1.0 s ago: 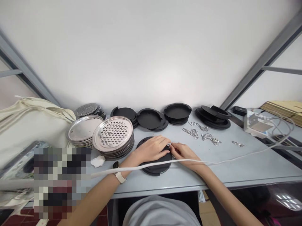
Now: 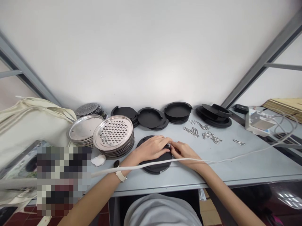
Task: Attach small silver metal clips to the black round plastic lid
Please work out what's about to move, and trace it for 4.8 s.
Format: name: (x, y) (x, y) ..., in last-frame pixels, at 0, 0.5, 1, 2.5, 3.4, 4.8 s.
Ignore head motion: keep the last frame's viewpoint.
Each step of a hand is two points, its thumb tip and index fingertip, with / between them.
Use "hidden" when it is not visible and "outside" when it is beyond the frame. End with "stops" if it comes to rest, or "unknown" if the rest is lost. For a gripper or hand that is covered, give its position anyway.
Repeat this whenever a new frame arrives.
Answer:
right hand: (171, 148)/(169, 149) (171, 147)/(169, 150) (171, 148)/(170, 151) (171, 146)/(171, 153) (172, 148)/(174, 156) (171, 148)/(176, 156)

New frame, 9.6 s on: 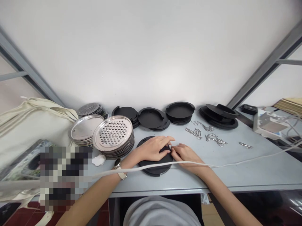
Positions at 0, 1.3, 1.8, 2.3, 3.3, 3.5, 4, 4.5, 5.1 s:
right hand: (172, 150)/(174, 157) (172, 149)/(172, 155) (172, 149)/(172, 155) (172, 148)/(172, 154) (171, 147)/(170, 151) (171, 147)/(172, 154) (171, 147)/(173, 156) (171, 148)/(173, 155) (171, 148)/(171, 152)

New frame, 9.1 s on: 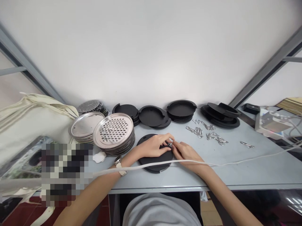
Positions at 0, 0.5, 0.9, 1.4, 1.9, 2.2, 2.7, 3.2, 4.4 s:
right hand: (173, 147)/(171, 149) (173, 146)/(168, 145) (172, 146)/(169, 146) (173, 147)/(169, 147) (173, 147)/(169, 147) (173, 146)/(171, 148) (172, 145)/(171, 149) (172, 146)/(173, 154) (172, 144)/(173, 150)

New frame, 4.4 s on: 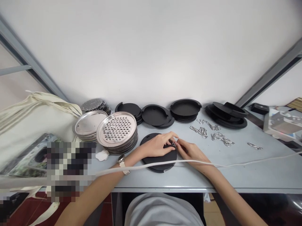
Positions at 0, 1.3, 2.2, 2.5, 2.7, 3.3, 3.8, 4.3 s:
right hand: (176, 144)/(177, 150) (176, 146)/(180, 154) (176, 146)/(175, 152) (175, 146)/(177, 153) (175, 146)/(179, 154) stops

